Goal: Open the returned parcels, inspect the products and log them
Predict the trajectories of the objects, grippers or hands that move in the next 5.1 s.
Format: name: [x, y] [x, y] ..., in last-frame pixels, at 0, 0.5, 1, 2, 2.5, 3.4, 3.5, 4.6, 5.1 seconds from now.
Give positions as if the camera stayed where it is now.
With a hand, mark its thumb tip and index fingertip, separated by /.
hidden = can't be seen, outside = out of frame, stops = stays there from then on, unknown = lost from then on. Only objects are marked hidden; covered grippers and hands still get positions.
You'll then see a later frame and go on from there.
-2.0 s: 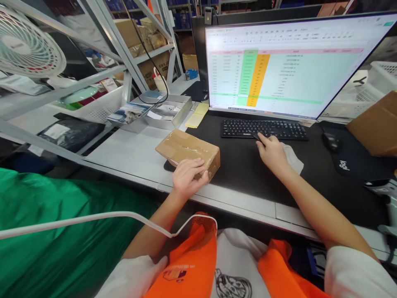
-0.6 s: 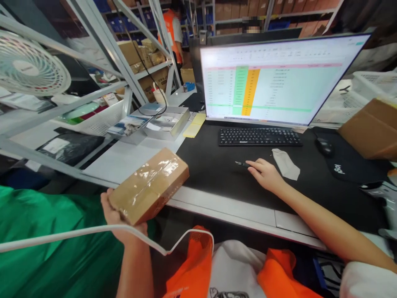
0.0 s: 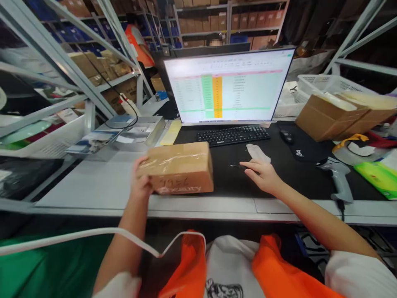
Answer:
small taped cardboard box: [179, 169] [197, 168] [197, 169] [202, 161] [202, 164] [205, 162] [206, 162] [209, 164] [207, 167]
black utility knife: [238, 166] [228, 181] [254, 143] [195, 168] [274, 147] [251, 143] [262, 143] [267, 145] [221, 152]
left hand: [147, 181]/[146, 161] [203, 181]/[203, 173] [206, 180]/[202, 175] [195, 181]/[197, 177] [198, 176]/[198, 175] [202, 178]/[206, 171] [204, 178]/[207, 171] [210, 170]/[210, 168] [199, 163]/[198, 156]
right hand: [244, 171]/[237, 164] [236, 183]/[230, 176] [253, 147]/[250, 144] [206, 171]/[203, 164] [274, 147]/[275, 145] [258, 146]/[254, 144] [264, 144]/[263, 142] [269, 146]/[266, 144] [232, 154]/[226, 150]

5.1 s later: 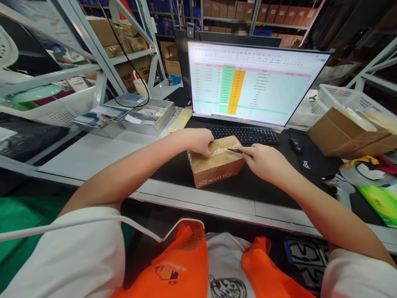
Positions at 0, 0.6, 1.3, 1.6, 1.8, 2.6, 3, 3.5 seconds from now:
black utility knife: [236, 150] [226, 150] [223, 149] [260, 143] [277, 149] hidden hidden [270, 175]
left hand: [210, 156]/[209, 149] [211, 152]/[218, 142] [213, 150]/[218, 144] [212, 151]/[219, 143] [212, 152]/[221, 138] [211, 140]/[222, 131] [211, 135]/[215, 138] [198, 176]/[192, 178]
right hand: [246, 154]/[238, 149] [240, 153]/[237, 155] [235, 151]/[233, 153] [268, 143]/[266, 144] [280, 151]/[277, 150] [237, 154]/[237, 140] [250, 176]/[241, 172] [233, 159]/[234, 164]

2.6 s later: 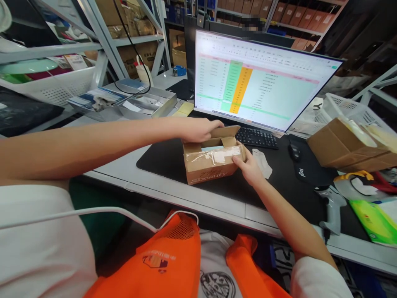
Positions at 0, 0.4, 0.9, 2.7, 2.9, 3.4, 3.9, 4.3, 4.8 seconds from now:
small taped cardboard box: [212, 157] [214, 162] [213, 160] [188, 154] [17, 192] hidden hidden hidden hidden
pale blue and pink beauty product box: [212, 149] [212, 149] [212, 149] hidden hidden hidden [213, 181] [230, 166] [195, 131]
grey barcode scanner: [332, 207] [332, 207] [332, 207] [332, 207] [332, 207] [332, 207] [332, 207] [339, 208] [349, 210]
left hand: [208, 138]/[220, 130] [209, 132]/[213, 136] [190, 173]/[184, 174] [182, 185]/[166, 141] unknown
right hand: [233, 155]/[235, 140] [244, 178]/[236, 174] [228, 159]/[228, 165] unknown

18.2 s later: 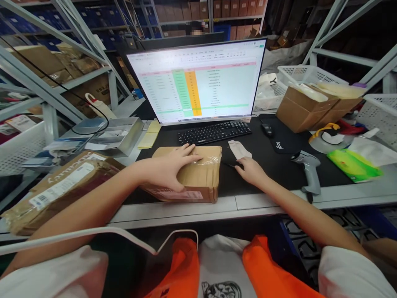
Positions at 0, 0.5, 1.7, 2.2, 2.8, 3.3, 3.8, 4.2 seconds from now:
black utility knife: [234, 165] [241, 167] [191, 127] [207, 142] [219, 184] [240, 149] [221, 174] [229, 157]
larger cardboard box with white swan logo and label: [184, 173] [180, 179] [177, 176] [178, 176] [178, 167] stops
left hand: [191, 192]/[203, 158] [201, 197]/[205, 179] [152, 207]/[155, 200] [137, 202]/[139, 180] [203, 191]/[202, 187] [202, 187]/[201, 186] [204, 181]/[205, 186] [205, 180]/[206, 186]
right hand: [235, 166]/[235, 163] [246, 175]/[241, 167] [190, 131]/[193, 138] [206, 151]/[211, 156] [227, 190]/[222, 181] [244, 154]/[241, 152] [229, 177]/[222, 170] [234, 161]/[228, 154]

